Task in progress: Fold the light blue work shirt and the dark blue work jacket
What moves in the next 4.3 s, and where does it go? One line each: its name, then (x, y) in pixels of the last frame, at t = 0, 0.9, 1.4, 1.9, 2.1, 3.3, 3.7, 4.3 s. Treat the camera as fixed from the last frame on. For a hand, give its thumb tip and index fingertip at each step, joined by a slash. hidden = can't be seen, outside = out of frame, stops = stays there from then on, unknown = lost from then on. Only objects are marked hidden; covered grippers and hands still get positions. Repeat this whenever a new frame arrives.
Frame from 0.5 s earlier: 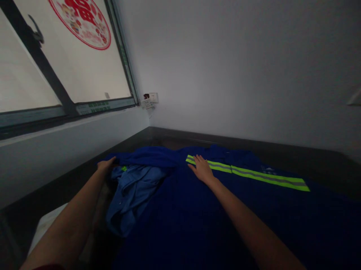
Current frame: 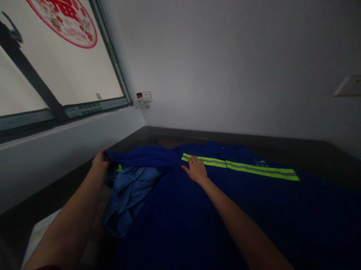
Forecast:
dark blue work jacket: hidden (222, 207) (217, 204) (218, 207) (217, 207) (226, 213) (223, 214) (226, 212)
right hand: (182, 165)/(188, 158) (224, 154)/(228, 149) (243, 159)/(244, 154) (256, 175)/(259, 167) (260, 176)/(261, 170) (299, 208)/(290, 191) (292, 213)/(283, 197) (295, 212)/(284, 199)

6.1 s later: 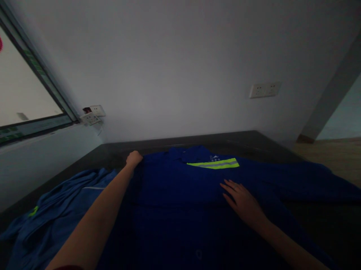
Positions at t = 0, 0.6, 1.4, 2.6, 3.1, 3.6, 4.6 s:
dark blue work jacket: (195, 211) (194, 210) (193, 211) (189, 218) (192, 215) (192, 215) (196, 218)
left hand: (143, 158)/(142, 157) (156, 159)/(158, 158) (161, 157)/(162, 153) (121, 199)/(127, 190) (114, 192)/(122, 190) (149, 182)/(149, 173) (200, 194)/(206, 183)

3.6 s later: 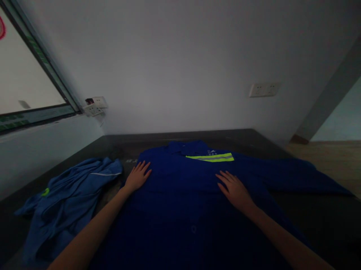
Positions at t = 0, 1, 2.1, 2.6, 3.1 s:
left hand: (150, 171)/(150, 163) (197, 182)/(203, 174) (255, 210)/(259, 196) (257, 213)/(264, 203) (210, 166)/(213, 159)
right hand: (219, 184)/(216, 175) (230, 182)/(225, 178) (331, 171)/(323, 172) unknown

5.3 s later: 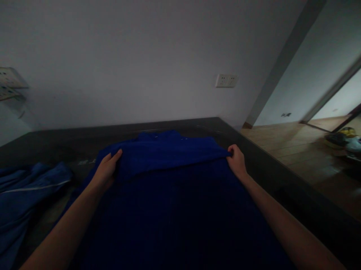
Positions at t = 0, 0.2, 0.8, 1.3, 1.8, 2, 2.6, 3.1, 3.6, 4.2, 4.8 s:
right hand: (227, 155)/(227, 153) (225, 160)/(223, 158) (228, 157)/(224, 157) (210, 166)/(207, 156) (218, 142)/(214, 138) (202, 145)/(203, 141) (207, 139)/(206, 136) (212, 136)/(210, 133) (200, 149)/(202, 144) (216, 138)/(213, 137) (204, 142)/(202, 141)

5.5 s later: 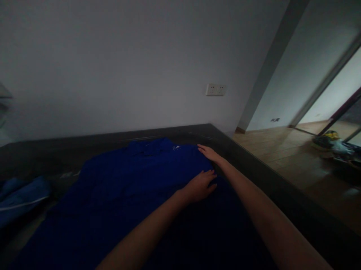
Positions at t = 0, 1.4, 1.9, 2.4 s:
dark blue work jacket: (158, 203) (157, 214) (153, 218) (148, 223)
left hand: (215, 185)/(217, 176) (94, 181)/(99, 173) (53, 215)/(58, 206) (33, 227)/(34, 221)
right hand: (199, 148)/(197, 145) (195, 156)/(197, 150) (189, 165)/(190, 156) (132, 181)/(131, 179)

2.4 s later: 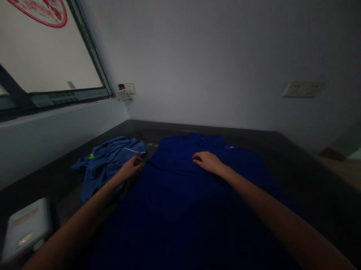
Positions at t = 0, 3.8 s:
dark blue work jacket: (200, 197) (262, 226)
right hand: (194, 160)/(192, 159) (264, 172)/(269, 160)

